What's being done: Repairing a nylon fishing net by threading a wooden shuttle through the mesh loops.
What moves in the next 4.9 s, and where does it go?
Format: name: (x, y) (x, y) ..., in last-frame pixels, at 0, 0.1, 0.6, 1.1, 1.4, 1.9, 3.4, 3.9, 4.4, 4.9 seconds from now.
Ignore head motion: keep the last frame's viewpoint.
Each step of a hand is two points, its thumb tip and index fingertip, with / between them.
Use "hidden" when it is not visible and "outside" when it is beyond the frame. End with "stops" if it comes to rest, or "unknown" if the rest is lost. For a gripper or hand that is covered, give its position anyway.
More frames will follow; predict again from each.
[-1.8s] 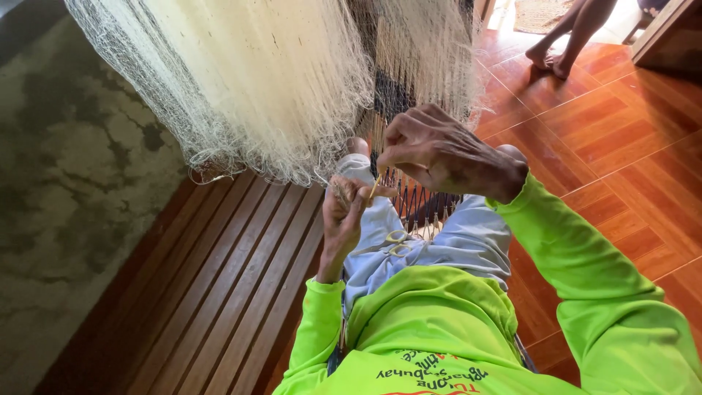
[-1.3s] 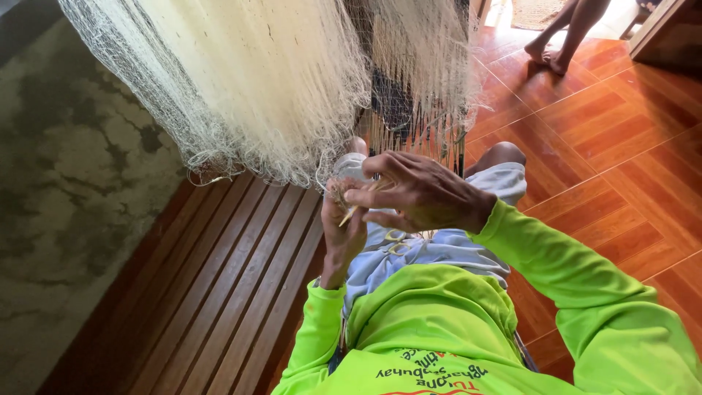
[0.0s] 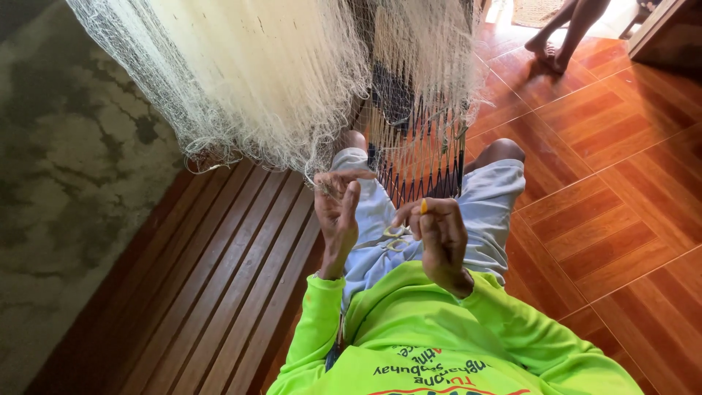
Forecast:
thin yellow wooden netting shuttle: (423, 208) (439, 213) (420, 201) (391, 234) (383, 244) (383, 244) hidden hidden (451, 237) (400, 197)
white nylon fishing net: (250, 75) (251, 75) (248, 73) (247, 75) (248, 75) (250, 75) (264, 104) (255, 108) (263, 112) (264, 90)
left hand: (359, 179)/(355, 185) (364, 180)/(353, 189) (364, 185)/(351, 193) (360, 188)/(347, 191) (363, 183)/(353, 189) (372, 178)/(361, 189) (357, 206)/(346, 208) (358, 207)/(341, 204) (356, 199)/(350, 197) (361, 199)/(356, 200)
right hand: (430, 218)/(415, 210) (448, 220)/(432, 213) (430, 208)/(414, 212) (397, 242)/(388, 240) (386, 251)/(380, 251) (385, 249)/(379, 251) (470, 391)/(510, 379) outside/(510, 380) (439, 241)/(419, 239) (416, 205)/(406, 196)

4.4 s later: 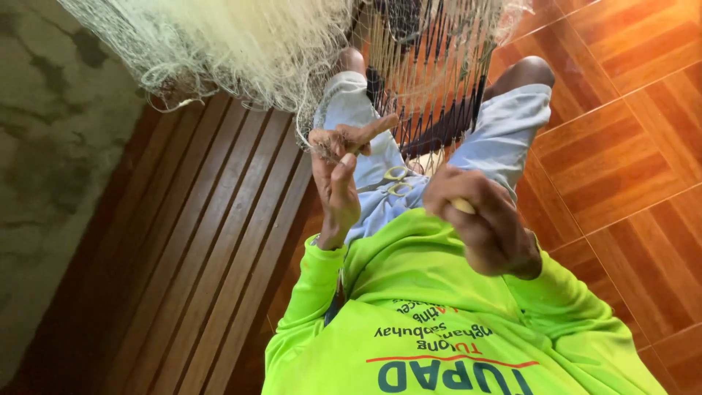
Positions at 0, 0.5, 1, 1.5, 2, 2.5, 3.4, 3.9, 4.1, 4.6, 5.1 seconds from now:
thin yellow wooden netting shuttle: (463, 205) (404, 152) (400, 146) (374, 157) (354, 166) (374, 180) (478, 213) (465, 171) (422, 226) (443, 203) (432, 183)
white nylon fishing net: (230, 42) (229, 10) outside outside outside outside outside outside outside outside outside
left hand: (352, 155)/(346, 151) (357, 154)/(352, 155) (362, 154)/(356, 153) (358, 160)/(358, 151) (353, 165)/(357, 151) (362, 154)/(367, 152) (371, 154)/(356, 153) (372, 144)/(355, 157) (368, 139)/(353, 151) (353, 134)/(366, 141) (352, 136)/(363, 148)
right hand: (448, 210)/(424, 206) (422, 162)/(411, 151) (418, 157)/(410, 146) (389, 159)/(383, 141) (375, 161)/(357, 153) (382, 179)/(367, 175) (500, 190)/(477, 194) (473, 187)/(458, 174) (436, 226)/(419, 231) (445, 206)/(436, 201) (431, 183)/(426, 181)

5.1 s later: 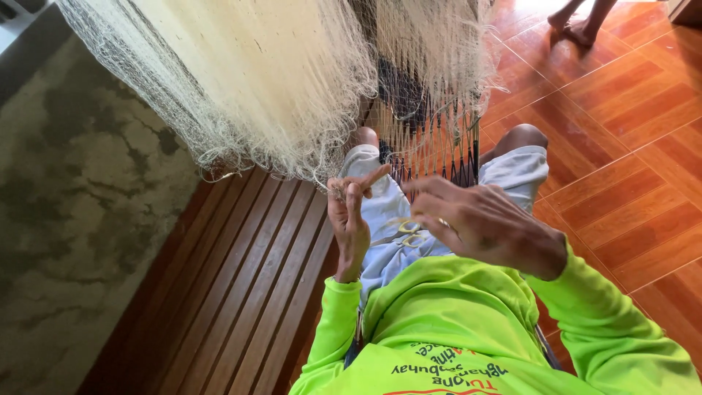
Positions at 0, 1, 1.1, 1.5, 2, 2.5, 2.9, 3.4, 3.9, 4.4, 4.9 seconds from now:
thin yellow wooden netting shuttle: (426, 219) (395, 193) (395, 189) (389, 186) (377, 186) (372, 196) (408, 206) (463, 164) (412, 203) (433, 215) (459, 231)
white nylon fishing net: (252, 78) (248, 82) (249, 81) (248, 83) (246, 88) (248, 88) (247, 95) (248, 97) (247, 93) (250, 86) (251, 87)
left hand: (354, 184)/(365, 194) (371, 184)/(369, 197) (360, 187)/(367, 202) (355, 184)/(373, 197) (351, 187)/(367, 194) (355, 186)/(370, 194) (353, 188)/(372, 192) (371, 193)/(377, 198) (373, 192)/(380, 190) (362, 195)/(365, 194) (363, 192)/(363, 197)
right hand: (423, 219)/(420, 218) (407, 198)/(401, 194) (409, 194)/(403, 191) (407, 189)/(406, 189) (398, 188)/(393, 189) (373, 201)/(364, 184) (398, 200)/(384, 194) (453, 174)/(438, 168) (405, 206)/(398, 192) (413, 220)/(403, 218) (427, 229)/(408, 223)

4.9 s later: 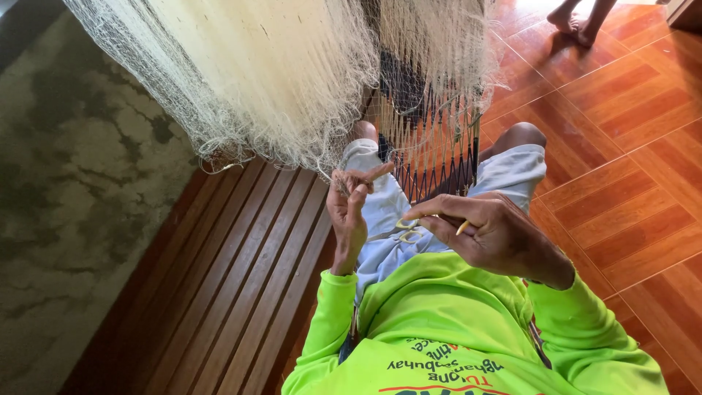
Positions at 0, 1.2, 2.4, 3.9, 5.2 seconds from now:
thin yellow wooden netting shuttle: (463, 227) (418, 243) (383, 175) (388, 172) (393, 207)
left hand: (365, 186)/(365, 191) (350, 182)/(364, 181) (351, 186)/(360, 189) (345, 185)/(351, 183) (341, 188)/(348, 191)
right hand: (430, 225)/(411, 218) (399, 235)/(386, 232) (404, 179)/(405, 178) (402, 172)/(399, 171) (408, 203)/(396, 193)

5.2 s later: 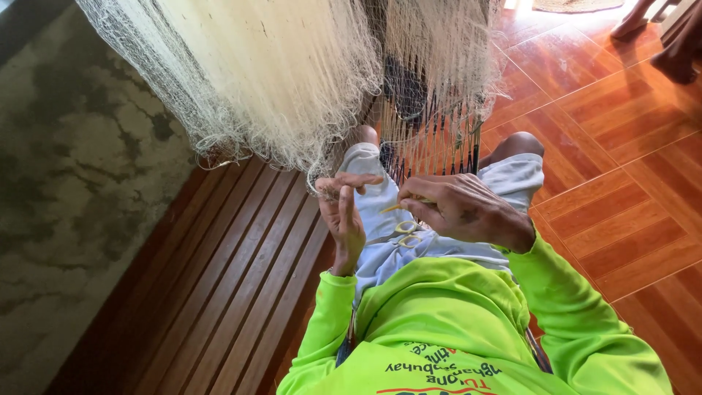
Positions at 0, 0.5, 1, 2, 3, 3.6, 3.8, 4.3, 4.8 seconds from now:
thin yellow wooden netting shuttle: (397, 206) (387, 184) (380, 177) (356, 198) (418, 229) (414, 209) (401, 229) (397, 256) (395, 265)
left hand: (346, 185)/(353, 189) (361, 186)/(363, 195) (358, 191)/(361, 196) (368, 189)/(366, 189) (345, 184)/(348, 187) (340, 189)/(347, 184) (340, 188)/(345, 185) (339, 184)/(344, 179) (354, 176)/(347, 182)
right hand: (412, 203)/(400, 193) (405, 183)/(411, 185) (396, 178)/(402, 179) (377, 196)/(365, 194) (429, 218)/(417, 208) (397, 213)/(383, 204) (383, 234)/(371, 230) (379, 257)/(369, 253) (382, 256)/(365, 252)

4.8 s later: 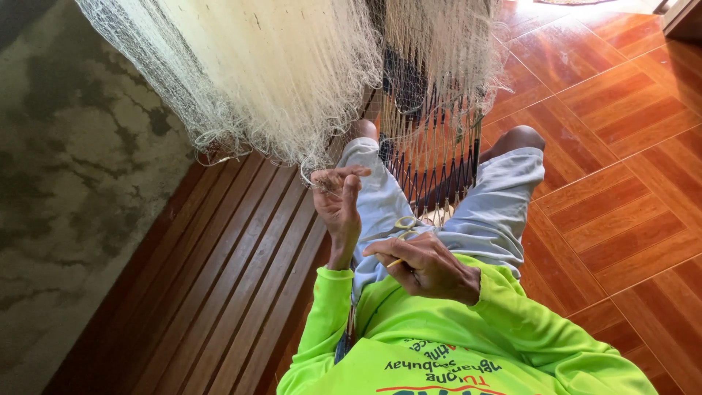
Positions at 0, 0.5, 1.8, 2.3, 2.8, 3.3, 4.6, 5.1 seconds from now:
thin yellow wooden netting shuttle: (395, 263) (394, 264) (389, 253) (390, 234) stops
scissors with pale yellow handles: (404, 227) (404, 227) (404, 227) (404, 227) (404, 227) (413, 222) (437, 241) (406, 227)
white nylon fishing net: (256, 71) (256, 70) (259, 78) (266, 92) (270, 109) (263, 90) (258, 90) (253, 81)
left hand: (354, 173)/(346, 178) (364, 168)/(351, 178) (363, 174)/(344, 180) (338, 179)/(350, 183) (341, 181)/(351, 178) (341, 186)/(350, 191) (342, 191)/(350, 193) (342, 195)/(352, 194)
right hand: (382, 254)/(365, 249) (387, 253)/(369, 246) (382, 254)/(376, 248) (386, 257)/(374, 246) (415, 218)/(405, 213) (420, 235)/(410, 209) (462, 264)/(425, 233) (433, 247)/(401, 223)

